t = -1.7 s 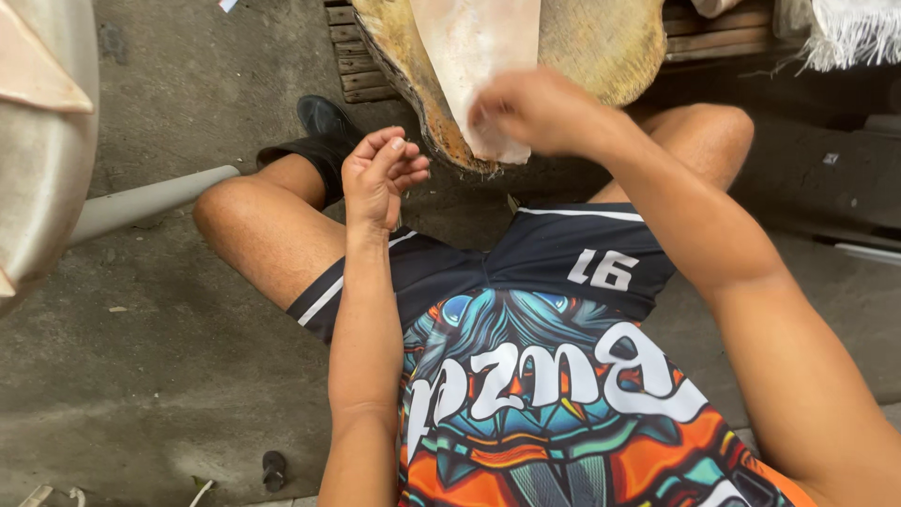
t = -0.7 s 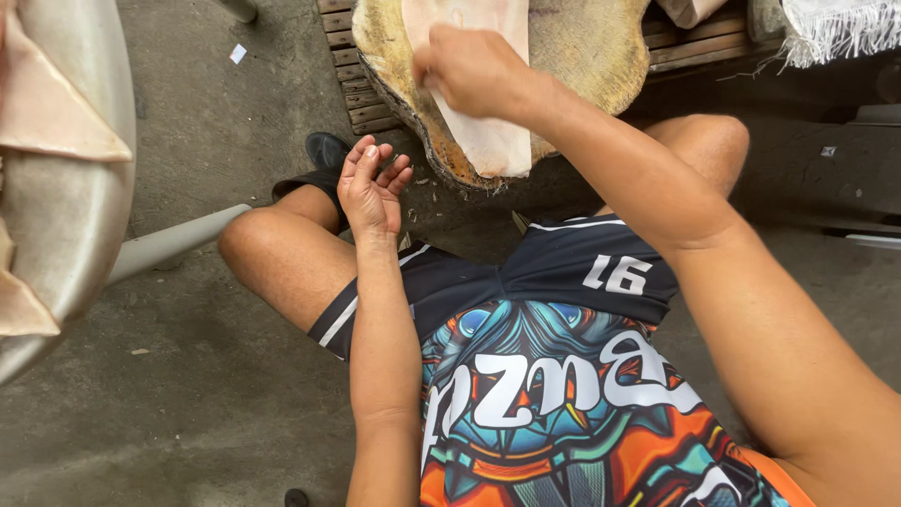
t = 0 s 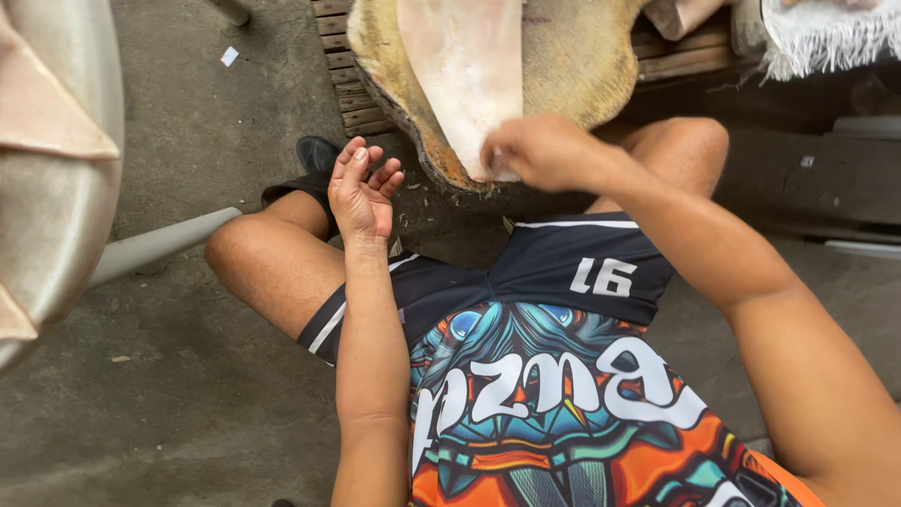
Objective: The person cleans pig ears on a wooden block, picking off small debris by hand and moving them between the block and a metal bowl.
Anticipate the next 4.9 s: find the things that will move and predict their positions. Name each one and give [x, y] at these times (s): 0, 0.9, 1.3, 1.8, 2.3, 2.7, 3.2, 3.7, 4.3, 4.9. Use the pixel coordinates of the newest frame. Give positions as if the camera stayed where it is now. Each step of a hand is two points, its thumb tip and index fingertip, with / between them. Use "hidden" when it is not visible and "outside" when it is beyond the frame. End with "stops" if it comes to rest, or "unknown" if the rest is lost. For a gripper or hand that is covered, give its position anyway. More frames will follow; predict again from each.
small metal razor blade: hidden hidden hidden hidden [505, 203] [491, 203] hidden hidden [477, 230] hidden
left hand: [361, 153]/[361, 142] [360, 153]/[360, 141] [360, 153]/[359, 141] [359, 153]/[358, 141] [358, 154]/[357, 142] [362, 152]/[362, 139] [361, 153]/[361, 140] [364, 152]/[364, 141] [494, 252]/[466, 182] [453, 215]/[435, 204]
right hand: [500, 143]/[486, 146] [491, 121]/[482, 124] [509, 156]/[500, 156] [507, 153]/[500, 152] [518, 184]/[512, 177] [499, 187]/[494, 186] [475, 176]/[472, 183] [500, 224]/[495, 225] [495, 228]/[486, 229] [501, 161]/[498, 155]

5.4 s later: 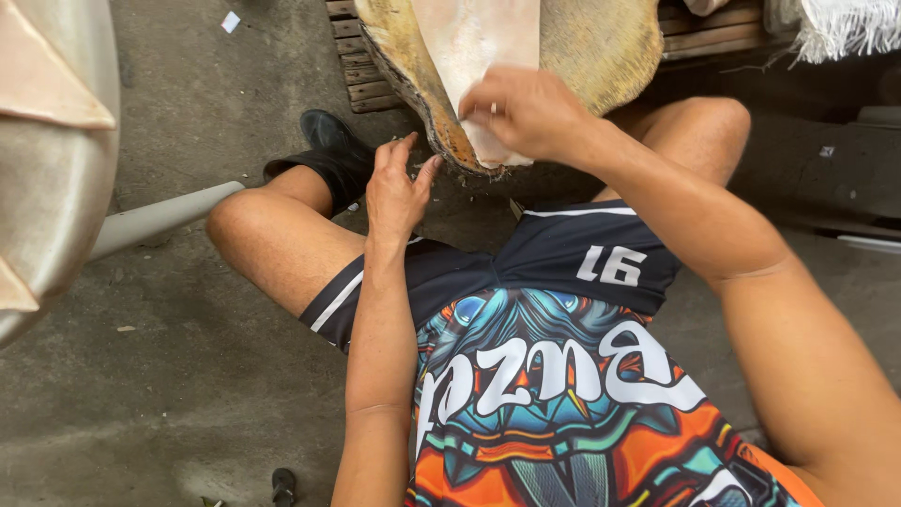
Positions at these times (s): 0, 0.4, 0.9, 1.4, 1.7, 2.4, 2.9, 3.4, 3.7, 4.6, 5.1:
small metal razor blade: hidden hidden hidden hidden hidden hidden hidden [523, 156] [522, 150] [501, 153] [497, 152]
left hand: [437, 160]/[412, 137] [428, 157]/[397, 125] [419, 153]/[391, 126] [421, 154]/[394, 126] [423, 157]/[396, 128] [423, 158]/[394, 130] [418, 159]/[388, 130] [409, 147]/[397, 129] [454, 143]/[462, 137] [484, 130]/[467, 135] [482, 130]/[460, 137]
right hand: [479, 142]/[471, 140] [479, 140]/[475, 138] [489, 159]/[481, 156] [494, 149]/[487, 147] [503, 150]/[492, 149] [508, 157]/[500, 159] [512, 151]/[491, 162] [541, 150]/[531, 145] [523, 158]/[522, 148] [505, 159]/[505, 154] [494, 162]/[494, 158]

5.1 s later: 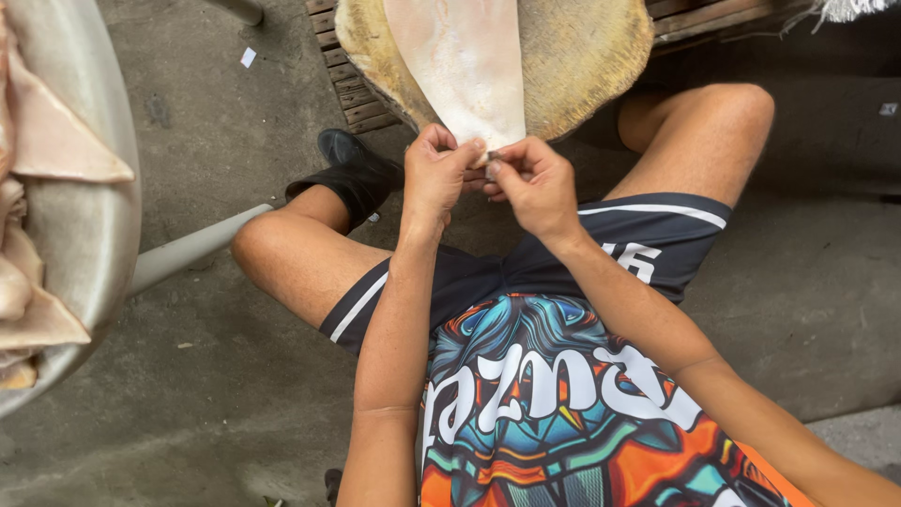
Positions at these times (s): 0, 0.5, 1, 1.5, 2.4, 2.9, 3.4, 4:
left hand: [477, 138]/[456, 147] [476, 136]/[454, 147] [475, 133]/[458, 146] [414, 165]/[420, 164] [379, 159]/[386, 152] [382, 153]/[390, 149] stops
right hand: [492, 168]/[492, 164] [490, 169]/[488, 165] [491, 176]/[486, 168] [483, 127]/[475, 127] [505, 151]/[492, 156] [498, 170]/[492, 170] [515, 149]/[509, 150] [495, 130]/[489, 131]

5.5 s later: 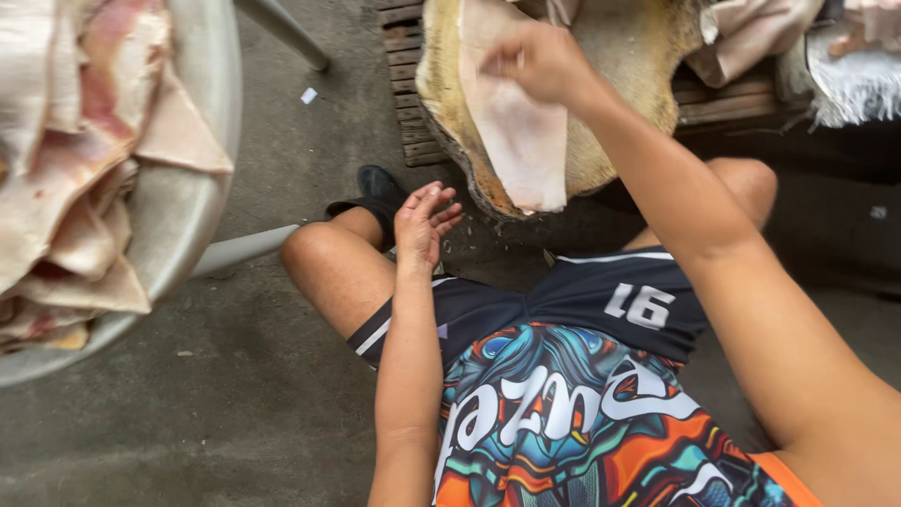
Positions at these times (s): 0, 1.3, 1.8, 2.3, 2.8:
small metal razor blade: hidden hidden [525, 253] [508, 242] [528, 257]
left hand: [432, 190]/[437, 185] [433, 197]/[436, 189] [488, 244]/[492, 235] [524, 256]/[498, 229] [500, 251]/[482, 223]
right hand: [496, 74]/[491, 73] [520, 187]/[519, 181] [533, 246]/[521, 244] [522, 238]/[507, 218] [542, 254]/[529, 230]

